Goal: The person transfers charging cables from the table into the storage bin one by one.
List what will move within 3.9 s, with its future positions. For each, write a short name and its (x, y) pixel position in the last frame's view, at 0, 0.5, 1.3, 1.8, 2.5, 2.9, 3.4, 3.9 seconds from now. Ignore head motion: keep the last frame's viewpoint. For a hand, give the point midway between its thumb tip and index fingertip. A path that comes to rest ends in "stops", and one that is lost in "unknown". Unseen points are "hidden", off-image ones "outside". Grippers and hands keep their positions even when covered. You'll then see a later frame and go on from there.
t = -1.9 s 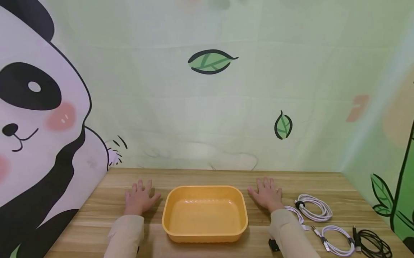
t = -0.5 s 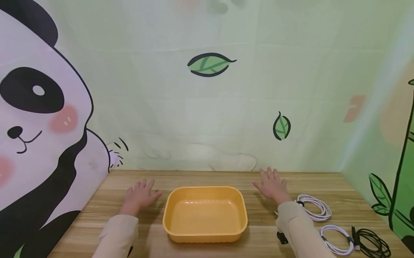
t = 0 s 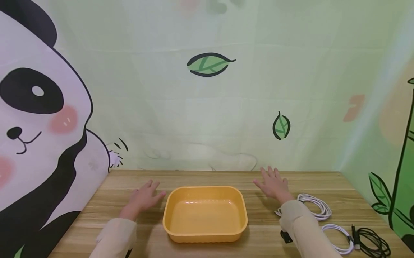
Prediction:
left hand: (164, 181) (166, 184) (170, 187) (171, 189) stops

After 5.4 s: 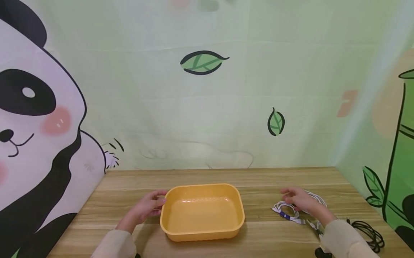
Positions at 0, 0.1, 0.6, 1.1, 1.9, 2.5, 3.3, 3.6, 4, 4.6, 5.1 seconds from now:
right hand: (275, 191) (275, 191) (278, 195) (280, 199) (276, 204) (272, 205) (273, 203) (275, 201) (277, 201) stops

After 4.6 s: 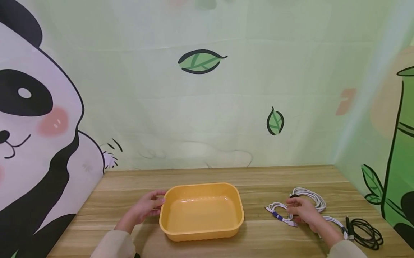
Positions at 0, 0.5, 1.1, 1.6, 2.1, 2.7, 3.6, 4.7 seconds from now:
coiled white cable with blue strap: (280, 212) (280, 212) (280, 212) (280, 213) (281, 213) (279, 212) (276, 210) (268, 207)
right hand: (278, 200) (278, 201) (279, 204) (280, 204) (279, 203) (278, 203) (274, 200) (266, 198)

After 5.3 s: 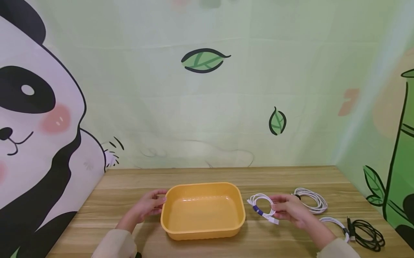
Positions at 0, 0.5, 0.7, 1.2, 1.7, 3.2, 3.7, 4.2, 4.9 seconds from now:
coiled white cable with blue strap: (262, 206) (256, 204) (253, 203) (247, 200) (240, 197) (223, 197) (218, 198) (212, 201) (208, 203)
right hand: (260, 197) (255, 195) (253, 194) (248, 191) (241, 189) (226, 190) (221, 191) (216, 193) (212, 195)

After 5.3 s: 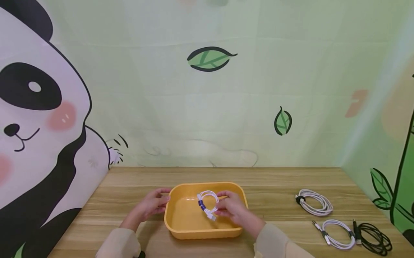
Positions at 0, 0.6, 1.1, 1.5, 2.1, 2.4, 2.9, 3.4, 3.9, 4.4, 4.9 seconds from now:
coiled white cable with blue strap: (208, 202) (203, 203) (199, 204) (195, 203) (190, 202) (189, 204) (188, 205) (186, 207) (183, 208) stops
right hand: (213, 195) (208, 195) (204, 196) (200, 195) (195, 194) (194, 196) (193, 199) (190, 200) stops

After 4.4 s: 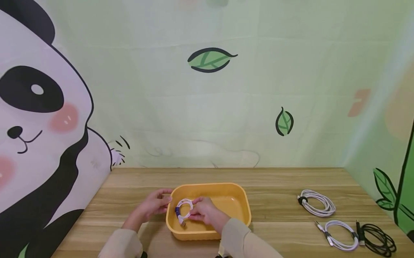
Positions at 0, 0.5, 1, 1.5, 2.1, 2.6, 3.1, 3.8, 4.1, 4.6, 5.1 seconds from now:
right hand: (190, 203) (191, 203) (192, 195) (195, 193) (199, 191) (201, 188) (201, 186) (207, 182) (211, 180) (219, 178) (228, 177)

